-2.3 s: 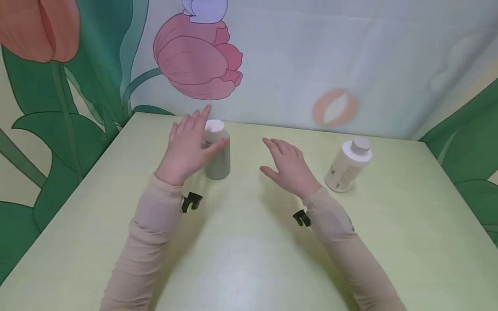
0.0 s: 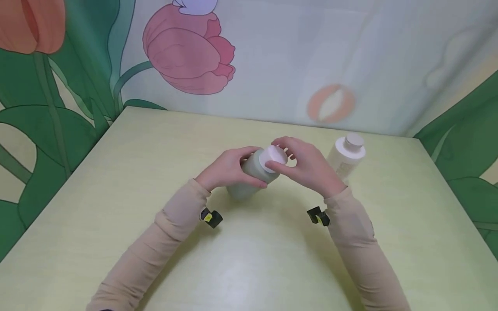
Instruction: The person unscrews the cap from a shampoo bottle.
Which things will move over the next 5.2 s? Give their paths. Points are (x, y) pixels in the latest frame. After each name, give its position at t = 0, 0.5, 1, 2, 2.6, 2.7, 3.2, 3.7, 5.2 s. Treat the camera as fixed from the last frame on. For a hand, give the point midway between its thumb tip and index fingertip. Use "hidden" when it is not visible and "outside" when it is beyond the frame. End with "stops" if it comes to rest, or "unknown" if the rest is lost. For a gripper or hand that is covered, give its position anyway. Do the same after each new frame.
gray-green shampoo bottle: (251, 175) (253, 175) (255, 174) (254, 175) (254, 173) (254, 174) (258, 174) (258, 173) (262, 175)

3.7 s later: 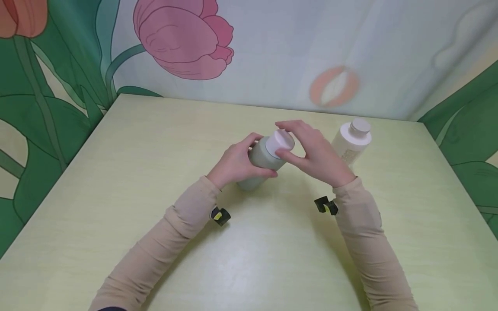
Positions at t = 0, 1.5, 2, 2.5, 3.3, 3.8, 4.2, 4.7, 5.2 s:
right hand: (269, 141) (274, 145) (276, 145) stops

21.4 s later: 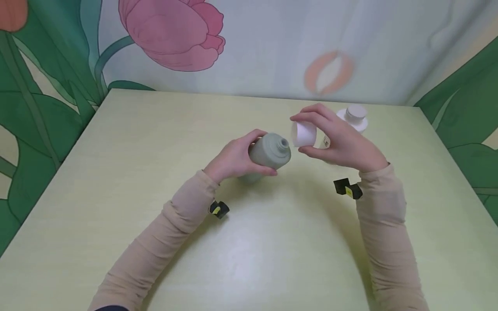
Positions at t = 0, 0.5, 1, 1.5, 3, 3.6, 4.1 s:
gray-green shampoo bottle: (265, 156) (261, 158) (229, 150) (163, 146) (164, 165) stops
white screw cap: (303, 134) (301, 132) (279, 137) (227, 155) (216, 168) stops
left hand: (266, 156) (263, 154) (231, 137) (169, 127) (209, 97) (317, 129) (329, 137)
right hand: (287, 137) (287, 134) (268, 137) (221, 150) (285, 129) (330, 114) (331, 116)

